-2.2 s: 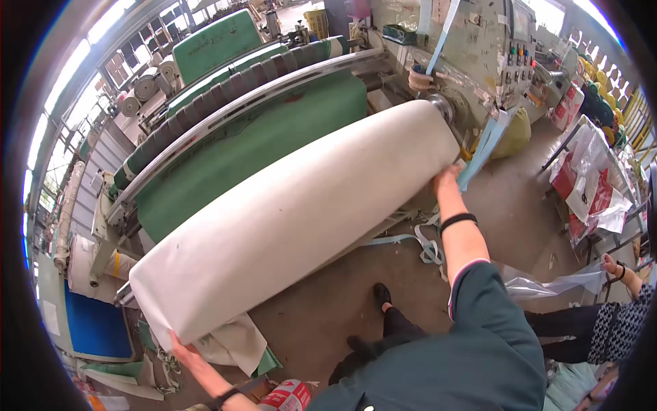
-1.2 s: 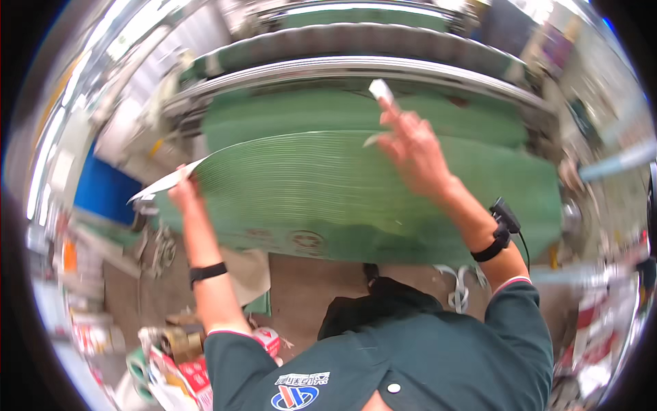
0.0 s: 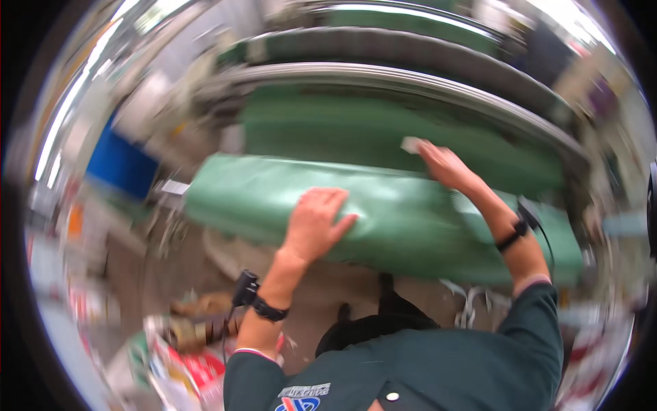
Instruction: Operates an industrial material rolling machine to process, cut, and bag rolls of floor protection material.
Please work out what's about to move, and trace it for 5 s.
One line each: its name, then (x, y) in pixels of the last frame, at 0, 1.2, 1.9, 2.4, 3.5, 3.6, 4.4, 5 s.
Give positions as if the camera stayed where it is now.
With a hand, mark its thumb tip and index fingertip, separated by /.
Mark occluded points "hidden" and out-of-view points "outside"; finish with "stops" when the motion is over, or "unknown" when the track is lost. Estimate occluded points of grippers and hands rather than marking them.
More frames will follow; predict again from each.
green roll of floor protection material: (375, 216) (419, 222) (402, 219) (411, 219) hidden hidden (281, 245) (453, 354)
small white sticker: (411, 145) (523, 223) (490, 261) (490, 261) hidden hidden hidden hidden
left hand: (347, 219)/(335, 195) (352, 255)/(380, 231) (354, 257)/(381, 225) (394, 264)/(414, 241) (182, 192)/(183, 190) (184, 201)/(186, 201) (268, 267)/(279, 268) (446, 405)/(445, 405)
right hand: (417, 159)/(414, 155) (514, 253)/(531, 236) (443, 312)/(466, 279) (453, 280)/(477, 258) (199, 262)/(200, 245) (219, 268)/(225, 250) unknown

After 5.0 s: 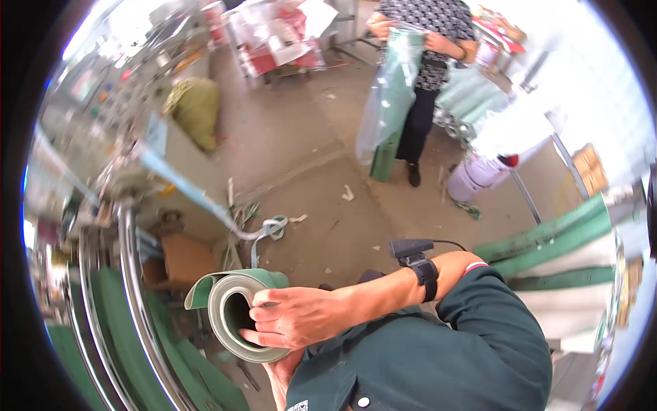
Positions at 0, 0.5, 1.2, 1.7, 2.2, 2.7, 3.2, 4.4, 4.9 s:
green roll of floor protection material: (248, 311) (392, 178) (523, 201) (520, 186) (520, 186) (520, 186) (520, 186) (520, 186) hidden
left hand: (261, 334)/(272, 321) (355, 209)/(374, 215) (378, 187)/(382, 191) (351, 218)/(355, 220) (288, 269)/(293, 270) (281, 283)/(279, 279) (145, 352)/(142, 360) (156, 366)/(155, 367) (176, 402)/(180, 404)
right hand: (276, 346)/(246, 340) (414, 188)/(433, 174) (567, 140)/(576, 147) (429, 232)/(433, 235) (389, 234)/(391, 236) (390, 262)/(393, 261) (369, 263)/(373, 262) (311, 259)/(315, 252) (146, 278)/(142, 264)

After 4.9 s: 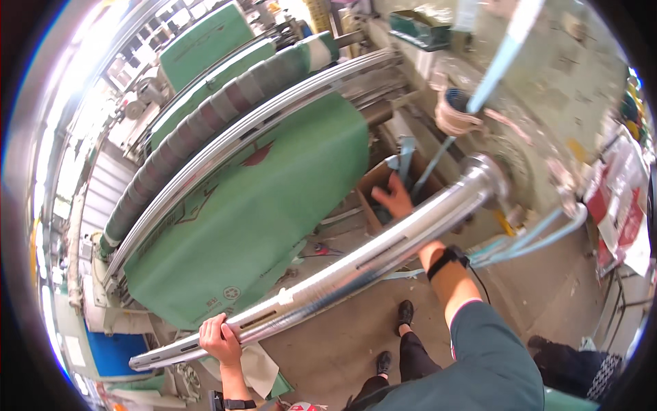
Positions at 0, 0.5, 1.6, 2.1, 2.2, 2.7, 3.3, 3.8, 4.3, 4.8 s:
green sheet with white backing: (251, 211) (278, 229) (300, 355) (258, 281) (256, 273) (352, 240) (182, 319) (213, 319) (385, 287) (550, 320)
left hand: (227, 318)/(227, 313) (214, 327)/(194, 319) (210, 348)/(205, 343) (121, 339)/(115, 327) (191, 341)/(173, 308) (279, 323)/(277, 285) (282, 324)/(277, 291) (278, 312)/(286, 292) (257, 287)/(274, 269) (340, 283)/(347, 269)
right hand: (386, 188)/(400, 171) (399, 277)/(410, 260) (494, 296)/(485, 299) (423, 97)/(412, 110) (391, 113)/(384, 126) (611, 139)/(630, 147) (319, 286)/(310, 253) (303, 316)/(278, 282) (447, 346)/(456, 339) (488, 375)/(485, 377)

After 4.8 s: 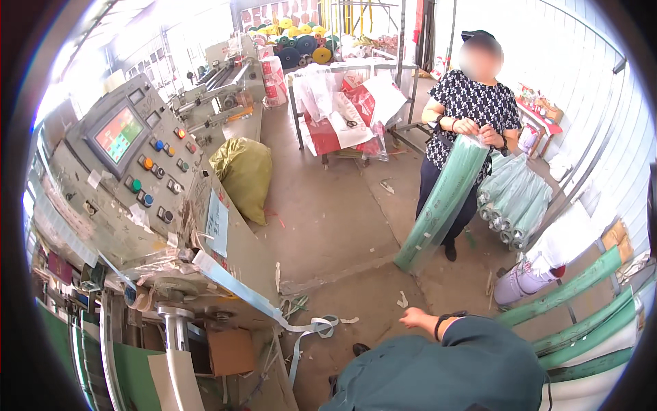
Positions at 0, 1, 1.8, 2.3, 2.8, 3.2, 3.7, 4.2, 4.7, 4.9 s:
green sheet with white backing: (164, 380) outside outside stops
blue backing strip with white stickers: (236, 288) (236, 288) (239, 269) (241, 264) (240, 287) (236, 288) (230, 293) stops
small white label: hidden hidden hidden hidden hidden hidden hidden (252, 237) (176, 290) (200, 300)
left hand: outside outside outside (272, 389)/(272, 382) (295, 368)/(296, 363) (304, 368)/(305, 363) (306, 376)/(303, 372) (194, 342)/(192, 337) (94, 240)/(98, 235) (98, 251)/(100, 248)
right hand: (400, 322)/(405, 323) (328, 308)/(328, 308) (234, 261)/(225, 258) (238, 257)/(227, 255) (229, 276)/(219, 274) (218, 274)/(215, 274) (209, 277)/(205, 276) (256, 229)/(251, 234) (176, 281)/(176, 279) (140, 278)/(137, 272)

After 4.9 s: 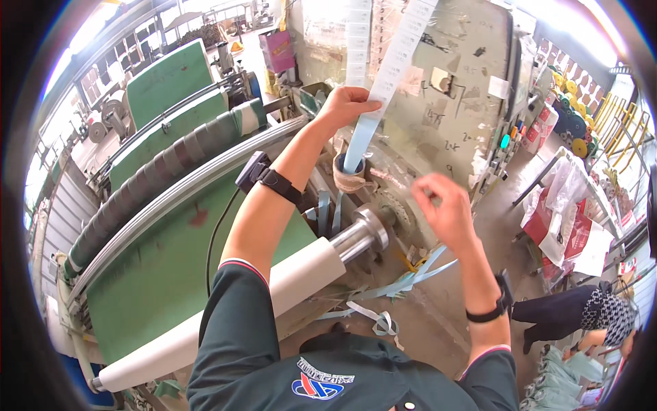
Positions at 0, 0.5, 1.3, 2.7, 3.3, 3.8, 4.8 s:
green sheet with white backing: (185, 308) (185, 308) (185, 308) (233, 307) (245, 290) (248, 310) (248, 310)
small white label: (427, 268) (416, 304) (405, 334) outside outside (410, 407) (435, 405)
left hand: (379, 106)/(377, 103) (364, 120)/(366, 122) (377, 325)/(381, 314) (213, 305)/(192, 294) (189, 285)/(190, 291) (211, 289)/(201, 281) (348, 361)/(339, 346)
right hand: (415, 194)/(417, 186) (370, 137)/(372, 124) (407, 334)/(418, 326) outside outside (414, 407)/(414, 407) (441, 406)/(450, 392)

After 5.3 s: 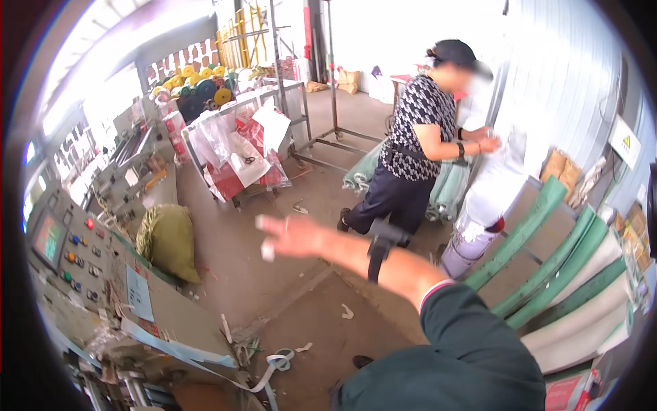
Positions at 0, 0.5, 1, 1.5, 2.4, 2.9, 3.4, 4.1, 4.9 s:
small white label: (268, 250) (423, 316) hidden hidden (380, 329) (382, 329) (316, 377) (269, 398) (157, 393)
left hand: (256, 405)/(249, 403) (302, 387)/(299, 386) (324, 390)/(325, 392) (329, 402)/(331, 404) outside (335, 410)/(337, 410) outside unknown
right hand: (281, 249)/(277, 227) (418, 317)/(417, 324) (372, 325)/(374, 326) (386, 324)/(389, 328) (379, 327)/(382, 328) (381, 325)/(377, 320) (315, 376)/(315, 370) (266, 396)/(269, 393) (154, 390)/(164, 391)

